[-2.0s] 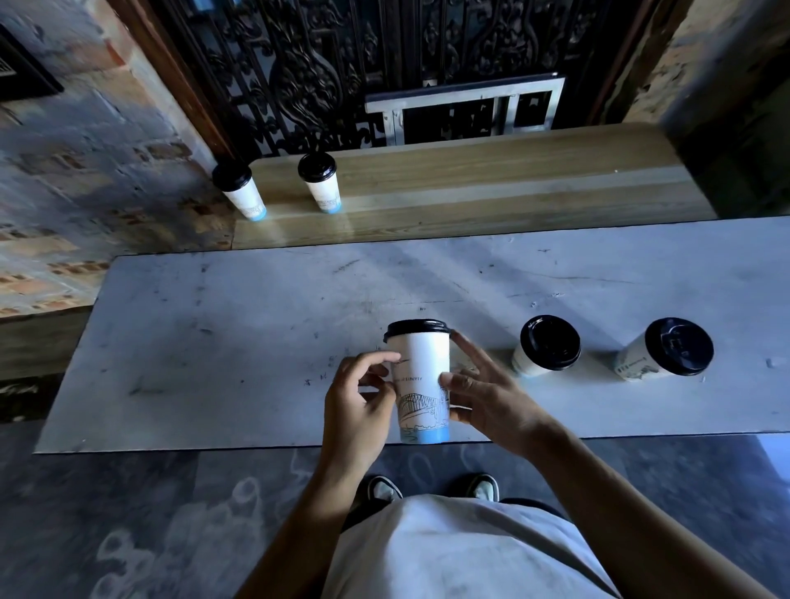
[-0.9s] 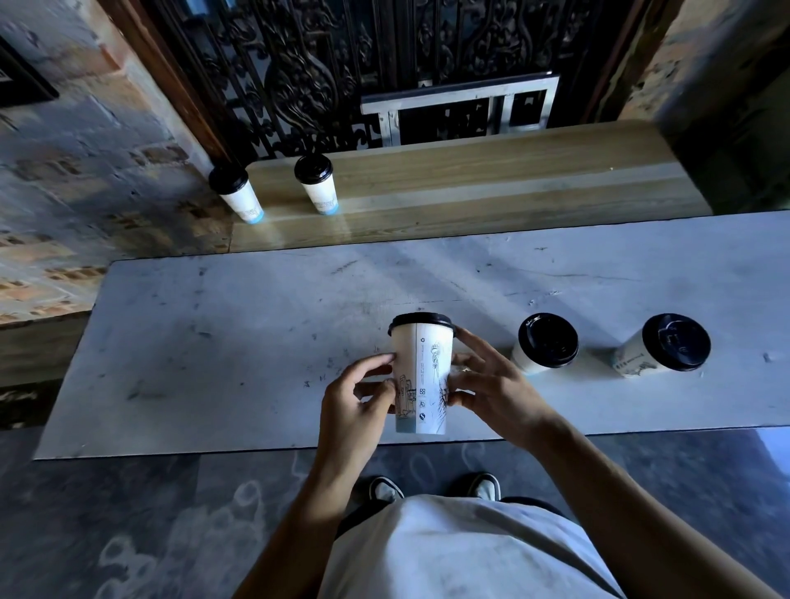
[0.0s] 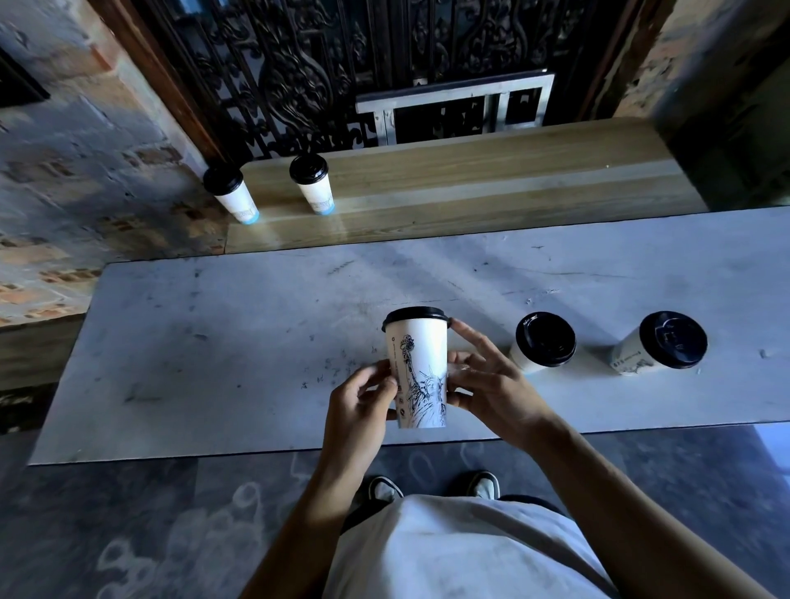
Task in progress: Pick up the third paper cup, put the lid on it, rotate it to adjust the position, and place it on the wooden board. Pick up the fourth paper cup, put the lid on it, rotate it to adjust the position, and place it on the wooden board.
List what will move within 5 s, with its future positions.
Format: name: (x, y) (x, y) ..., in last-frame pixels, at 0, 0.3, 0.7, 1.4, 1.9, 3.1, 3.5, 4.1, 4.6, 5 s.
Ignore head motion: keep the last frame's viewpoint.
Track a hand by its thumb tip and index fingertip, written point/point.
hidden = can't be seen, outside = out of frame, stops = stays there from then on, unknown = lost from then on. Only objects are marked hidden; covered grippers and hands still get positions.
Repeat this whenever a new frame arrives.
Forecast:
white paper cup with black lid: (417, 367) (415, 367) (408, 369) (388, 260) (387, 172) (399, 173) stops
white paper cup with black lid: (542, 342) (542, 342) (542, 342) (542, 342) (542, 342) (542, 342) (542, 342) (542, 342) (541, 337) (583, 330)
left hand: (392, 379)/(401, 366) (389, 380)/(395, 364) (387, 383)/(386, 370) (381, 283)/(366, 260) (385, 204)/(371, 180) (388, 223)/(379, 213) (418, 262)/(422, 243) (511, 384)/(484, 328) (557, 365)/(534, 336) (589, 338)/(554, 323)
right hand: (447, 381)/(445, 326) (441, 383)/(443, 327) (433, 381)/(420, 361) (394, 284)/(401, 258) (396, 199)/(400, 165) (424, 200)/(436, 182) (457, 234)/(468, 212) (522, 336)/(526, 306) (543, 347)/(537, 315) (568, 287)/(550, 280)

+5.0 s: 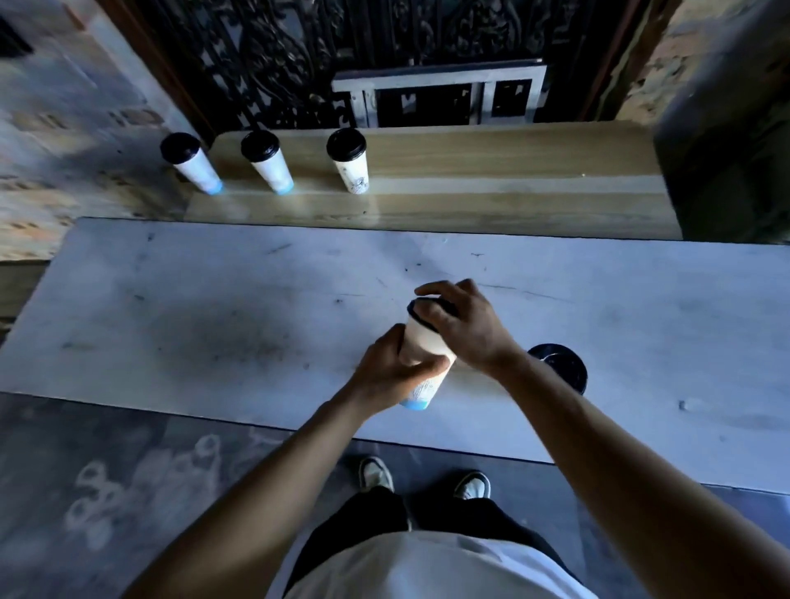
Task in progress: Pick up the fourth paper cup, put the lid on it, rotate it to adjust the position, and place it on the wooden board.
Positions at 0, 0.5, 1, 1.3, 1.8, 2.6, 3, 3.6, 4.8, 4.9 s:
white paper cup with black lid: (427, 352) (408, 362) (398, 372) (391, 363) (393, 368) (400, 379) (400, 374) (406, 362) stops
left hand: (443, 360)/(425, 338) (438, 363)/(427, 344) (431, 380)/(418, 347) (401, 322)/(409, 335) (371, 323)/(409, 348) (394, 351)/(396, 331) (377, 349)/(397, 334) (371, 345)/(389, 330) (376, 355)/(386, 344) (381, 351)/(383, 345)
right hand: (418, 305)/(413, 295) (431, 284)/(397, 285) (415, 295)/(383, 303) (457, 279)/(424, 277) (425, 337)/(406, 322) (429, 361)/(425, 330) (445, 371)/(428, 332) (438, 364)/(438, 330) (439, 354)/(433, 348) (439, 355)/(433, 346)

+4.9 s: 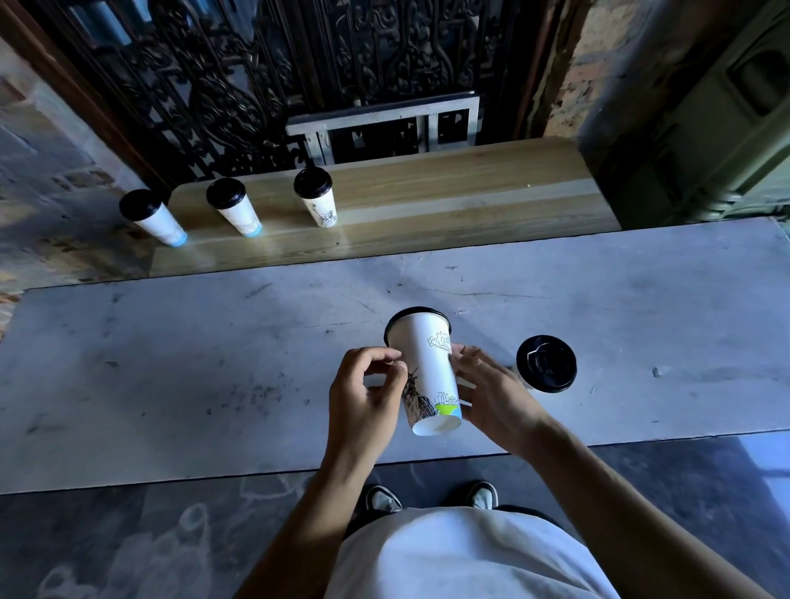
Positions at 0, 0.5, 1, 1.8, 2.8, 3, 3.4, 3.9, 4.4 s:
white paper cup with black lid: (423, 371) (420, 373) (422, 377) (424, 374) (420, 377) (419, 376) (414, 374) (403, 373) (392, 323)
left hand: (395, 367)/(397, 360) (386, 379)/(394, 358) (386, 382)/(404, 374) (388, 384)/(402, 361) (394, 385)/(394, 369) (401, 384)/(395, 375) (392, 382)/(387, 361) (383, 383)/(379, 359) (383, 354)/(371, 323)
right hand: (448, 361)/(438, 355) (448, 374)/(439, 353) (446, 375)/(439, 353) (448, 389)/(444, 354) (445, 392)/(440, 348) (442, 390)/(436, 350) (434, 383)/(430, 358) (421, 382)/(422, 361) (398, 363)/(413, 319)

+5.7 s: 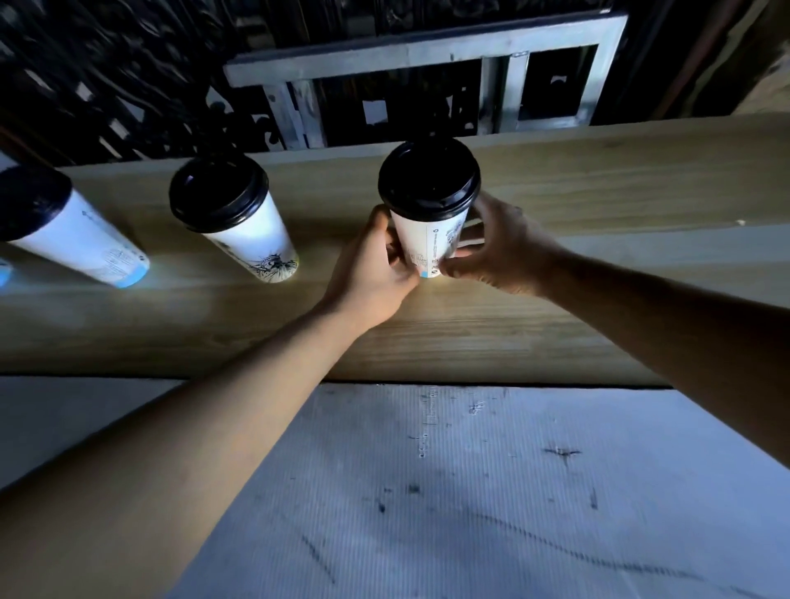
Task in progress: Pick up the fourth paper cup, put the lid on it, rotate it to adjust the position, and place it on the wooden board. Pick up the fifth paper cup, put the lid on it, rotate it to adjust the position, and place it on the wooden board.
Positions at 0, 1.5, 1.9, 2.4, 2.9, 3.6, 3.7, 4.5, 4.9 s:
white paper cup with black lid: (430, 207) (455, 227) stops

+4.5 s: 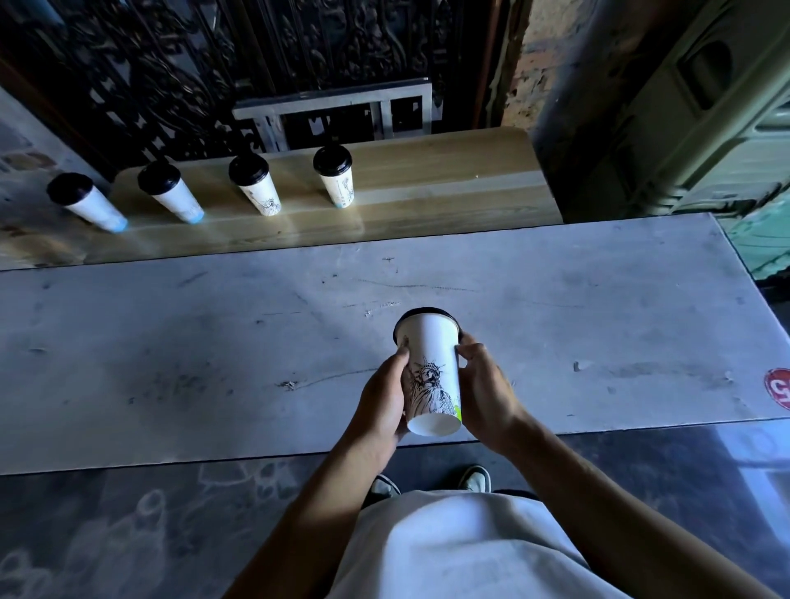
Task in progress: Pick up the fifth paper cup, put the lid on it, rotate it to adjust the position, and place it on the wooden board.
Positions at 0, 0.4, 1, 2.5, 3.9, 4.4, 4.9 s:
left hand: (408, 351)/(430, 365) (404, 359)/(395, 341) (409, 362)/(416, 352) (400, 366)/(404, 362) (417, 360)/(406, 364) (402, 363)/(401, 347) (389, 378)/(407, 340)
right hand: (454, 352)/(435, 337) (451, 348)/(449, 322) (454, 345)/(440, 326) (457, 379)/(441, 336) (462, 360)/(452, 325) (456, 362)/(449, 328) (454, 359)/(446, 327)

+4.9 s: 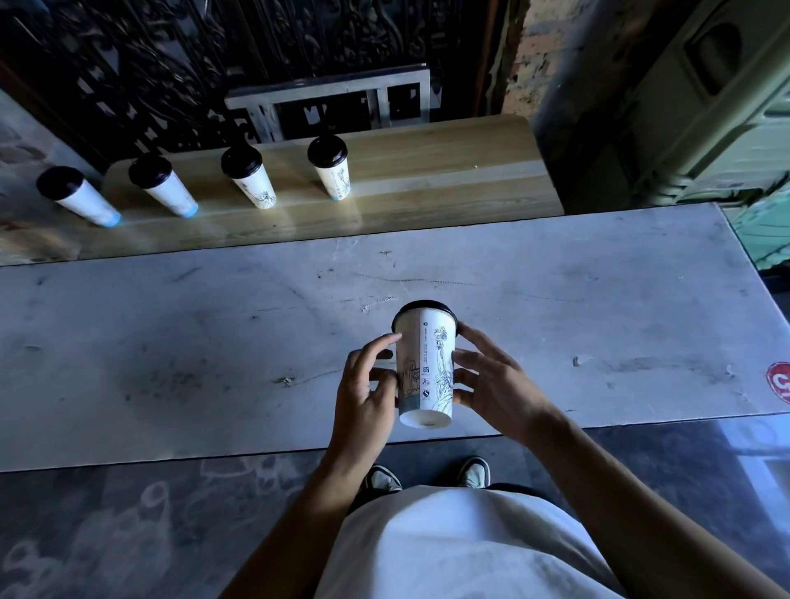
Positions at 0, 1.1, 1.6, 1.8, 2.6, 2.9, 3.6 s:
white paper cup with black lid: (425, 363) (419, 363) (398, 337) (406, 303) (418, 171) (414, 162) (415, 156)
left hand: (384, 377)/(402, 339) (392, 367)/(392, 350) (389, 358)/(373, 334) (407, 328)/(383, 297) (422, 196)/(406, 176) (423, 188)/(403, 167) (414, 188)/(401, 166)
right hand: (450, 358)/(442, 325) (445, 356)/(442, 333) (411, 355)/(413, 327) (411, 334)/(421, 300) (424, 198)/(428, 166) (420, 188)/(422, 155) (426, 186)/(428, 157)

